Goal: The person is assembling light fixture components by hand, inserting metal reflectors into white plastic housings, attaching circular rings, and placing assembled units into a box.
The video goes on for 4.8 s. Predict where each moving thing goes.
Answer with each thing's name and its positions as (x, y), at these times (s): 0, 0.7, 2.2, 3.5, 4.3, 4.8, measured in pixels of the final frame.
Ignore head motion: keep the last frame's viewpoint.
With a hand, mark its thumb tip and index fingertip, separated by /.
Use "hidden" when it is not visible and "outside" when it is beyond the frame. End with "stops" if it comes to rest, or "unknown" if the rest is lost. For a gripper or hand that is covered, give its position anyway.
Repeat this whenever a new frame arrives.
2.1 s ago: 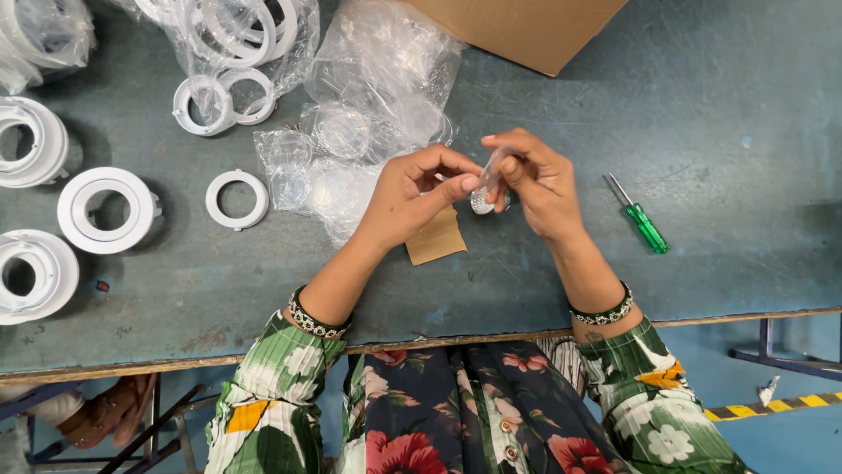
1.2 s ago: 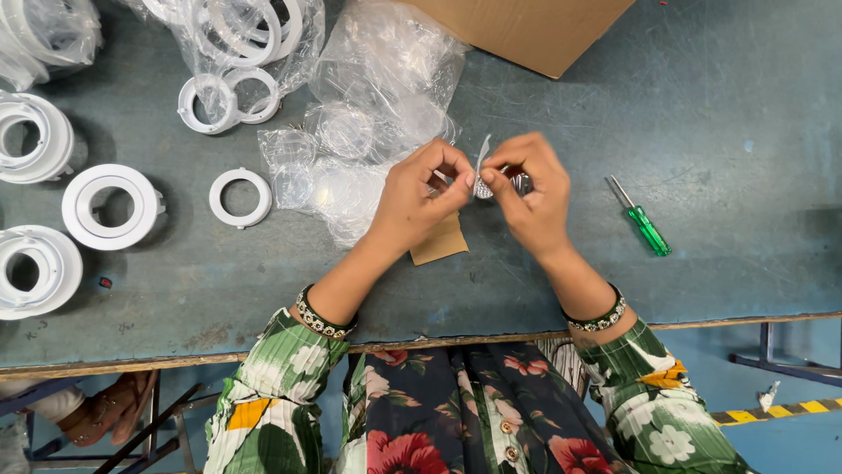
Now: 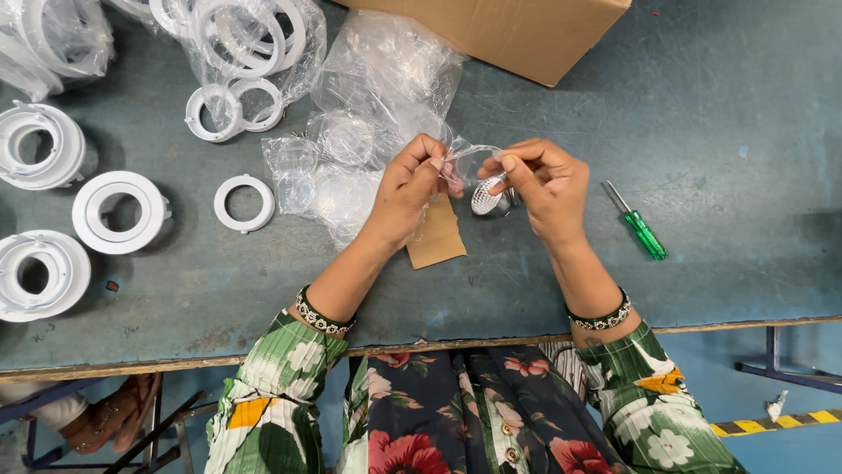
clear round lens: (474, 163) (484, 156) (492, 153) (482, 167) (521, 138) (606, 113)
small clear plastic pouch: (470, 162) (473, 156) (487, 153) (480, 172) (460, 151) (425, 141)
left hand: (438, 158)/(442, 165) (427, 147)/(432, 155) (468, 172)/(470, 162) (473, 182)/(474, 183) (432, 153)/(433, 144) (367, 126)/(365, 87)
right hand: (506, 159)/(501, 158) (517, 148)/(509, 150) (521, 147)/(514, 145) (478, 198)/(486, 142) (574, 152)/(530, 109) (651, 127)/(613, 86)

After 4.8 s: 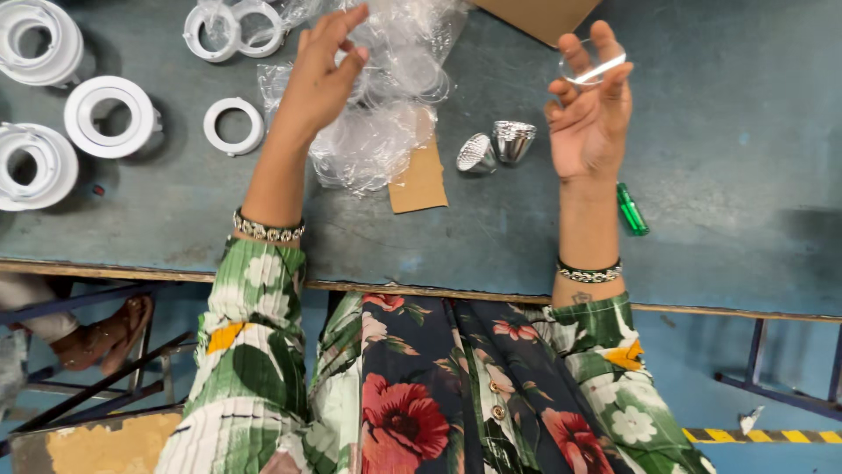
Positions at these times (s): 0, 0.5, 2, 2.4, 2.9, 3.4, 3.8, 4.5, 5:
clear round lens: (592, 61) (580, 89) (517, 105) (497, 111) (489, 113) (487, 111) (489, 116) (500, 121) (486, 110)
faceted silver reflector cup: (513, 141) (513, 141) (470, 106) (483, 130) (488, 130) (489, 129) (492, 130) (500, 137) (489, 122)
left hand: (362, 56)/(363, 15) (391, 13)/outside (456, 83)/(474, 65) (469, 105)/(485, 82) (471, 106)/(489, 89) (480, 118)/(491, 80) (483, 121)/(494, 78) (492, 132)/(501, 93) (478, 113)/(479, 77)
right hand: (632, 73)/(602, 36) (623, 85)/(595, 46) (476, 139)/(524, 77) (465, 143)/(505, 82) (465, 145)/(495, 84) (464, 137)/(497, 80) (510, 107)/(505, 75) (501, 113)/(494, 95) (501, 107)/(495, 79)

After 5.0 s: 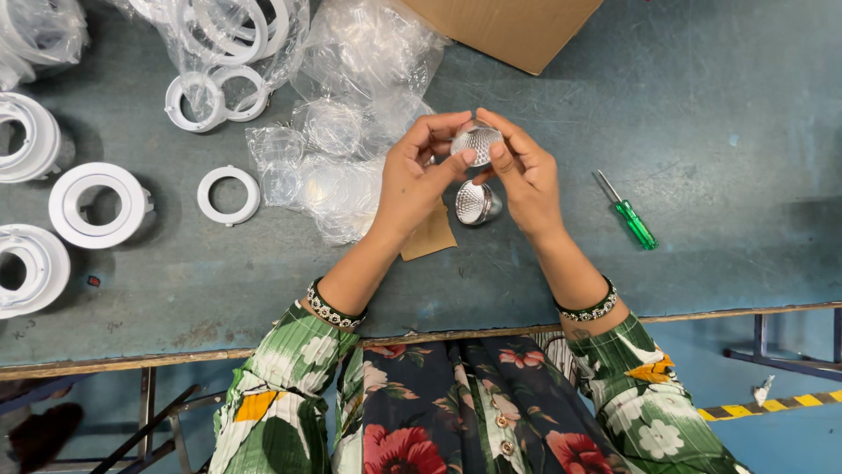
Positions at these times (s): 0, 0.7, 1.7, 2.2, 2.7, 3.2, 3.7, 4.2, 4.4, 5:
clear round lens: (478, 146) (477, 145) (449, 109) (468, 139) (448, 126) (465, 111) (459, 116) (452, 106) (441, 96) (425, 115)
faceted silver reflector cup: (478, 144) (475, 145) (450, 111) (468, 139) (448, 126) (466, 112) (460, 117) (453, 107) (442, 97) (423, 116)
left hand: (471, 152)/(467, 115) (464, 153)/(464, 108) (442, 110)/(441, 77) (465, 133)/(474, 97) (453, 109)/(465, 80) (459, 112)/(466, 69) (458, 107)/(467, 72) (450, 100)/(457, 67) (433, 98)/(440, 60) (415, 122)/(414, 92)
right hand: (493, 144)/(483, 112) (484, 137)/(476, 117) (459, 108)/(453, 83) (471, 145)/(464, 113) (447, 175)/(426, 134) (483, 129)/(455, 126) (461, 143)/(438, 126) (466, 129)/(441, 105) (450, 123)/(441, 95) (437, 109)/(427, 89)

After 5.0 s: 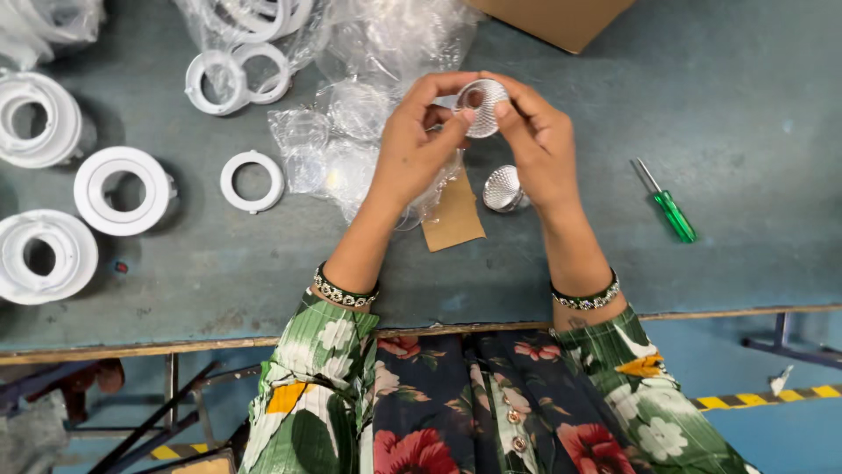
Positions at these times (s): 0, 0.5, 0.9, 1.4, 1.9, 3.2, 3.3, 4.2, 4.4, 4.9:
clear round lens: (483, 108) (487, 119) (495, 120) (499, 127) (486, 124) (505, 130) (505, 131) (496, 129) (497, 120) (500, 114)
faceted silver reflector cup: (480, 108) (486, 119) (493, 121) (498, 128) (484, 124) (504, 132) (503, 132) (495, 129) (496, 120) (499, 114)
left hand: (472, 115)/(475, 80) (482, 110)/(488, 86) (493, 112)/(501, 87) (502, 123)/(501, 100) (484, 107)/(485, 99) (497, 141)/(503, 101) (499, 140)/(504, 101) (481, 123)/(494, 104) (479, 114)/(489, 94) (490, 129)/(483, 89)
right hand: (498, 104)/(488, 79) (509, 109)/(495, 86) (512, 108)/(501, 80) (506, 112)/(502, 96) (507, 111)/(489, 88) (506, 128)/(512, 106) (506, 127)/(513, 106) (500, 115)/(505, 100) (506, 113)/(506, 93) (515, 111)/(504, 92)

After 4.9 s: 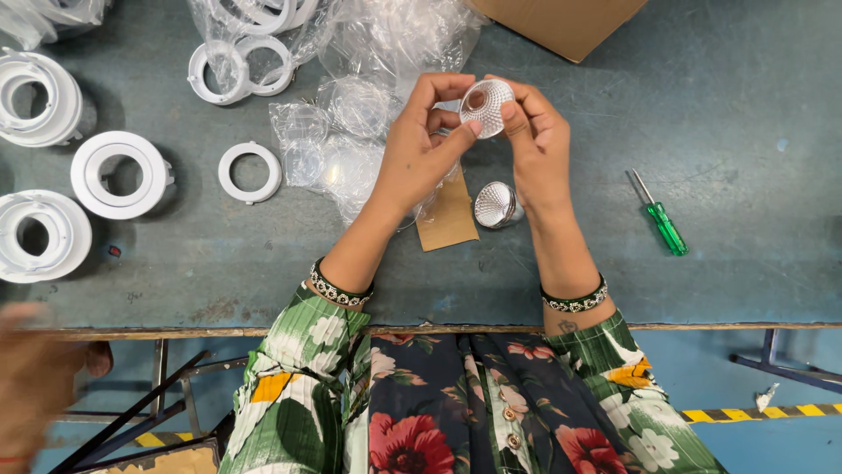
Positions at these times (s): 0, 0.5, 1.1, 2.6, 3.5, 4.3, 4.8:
left hand: (477, 124)/(468, 83) (477, 119)/(478, 80) (472, 114)/(468, 77) (472, 108)/(485, 73) (469, 115)/(478, 91) (463, 118)/(478, 97) (455, 111)/(464, 86)

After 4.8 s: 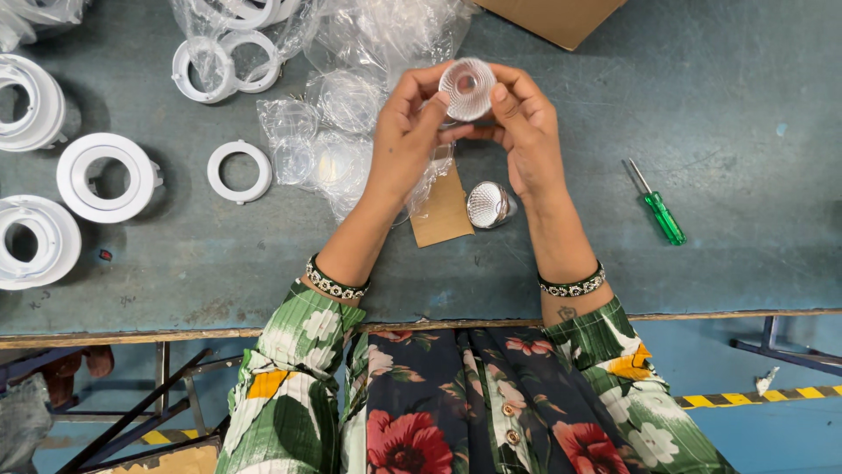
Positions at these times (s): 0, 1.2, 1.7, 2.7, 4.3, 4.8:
clear round lens: (467, 90) (480, 107) (475, 115) (461, 108) hidden hidden
faceted silver reflector cup: (467, 90) (478, 108) (475, 118) (461, 108) hidden hidden
faceted silver reflector cup: (491, 205) (491, 205) (491, 205) (491, 205) (499, 162) (510, 149)
left hand: (447, 97)/(456, 71) (482, 119)/(470, 82) (477, 106)/(470, 90) (452, 91)/(454, 87) (493, 192)/(509, 137) (497, 185)/(515, 124)
right hand: (500, 84)/(479, 70) (487, 90)/(474, 70) (481, 90)/(469, 76) (481, 89)/(466, 90) unknown

